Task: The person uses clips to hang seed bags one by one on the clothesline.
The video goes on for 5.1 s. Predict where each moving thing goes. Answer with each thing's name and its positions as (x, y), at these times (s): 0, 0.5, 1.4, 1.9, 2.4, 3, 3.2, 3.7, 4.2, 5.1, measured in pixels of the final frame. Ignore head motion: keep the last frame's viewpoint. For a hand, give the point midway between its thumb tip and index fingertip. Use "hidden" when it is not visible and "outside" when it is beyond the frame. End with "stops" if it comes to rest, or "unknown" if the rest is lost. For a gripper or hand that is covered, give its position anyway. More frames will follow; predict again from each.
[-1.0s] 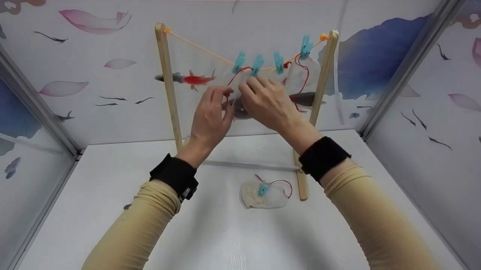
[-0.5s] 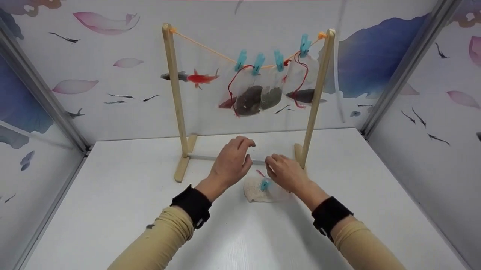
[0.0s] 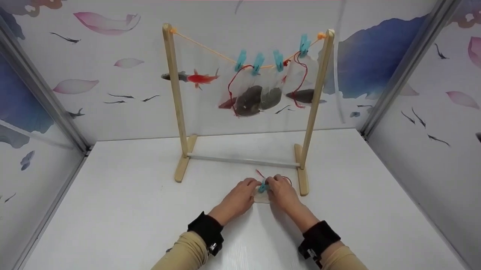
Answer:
blue plastic clip: (262, 187) (251, 198) (251, 197) (252, 190) (255, 188) (254, 182) (255, 182) (267, 171) (274, 167) (270, 166)
mesh bag of pale seeds with red drawstring: (262, 194) (254, 204) (253, 203) (252, 202) (252, 202) (252, 202) (252, 202) (251, 199) (241, 201) (242, 194)
left hand: (260, 189) (254, 199) (251, 198) (254, 191) (258, 187) (254, 177) (256, 177) (268, 205) (259, 207) (246, 186)
right hand: (272, 188) (262, 202) (260, 199) (263, 197) (266, 190) (265, 192) (267, 187) (278, 177) (285, 174) (281, 171)

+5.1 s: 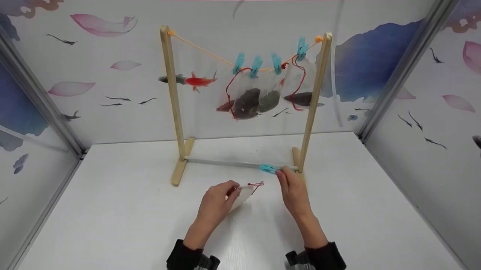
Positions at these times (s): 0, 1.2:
blue plastic clip: (268, 169) (225, 53)
mesh bag of pale seeds with red drawstring: (240, 197) (203, 95)
left hand: (243, 189) (203, 75)
right hand: (279, 174) (237, 57)

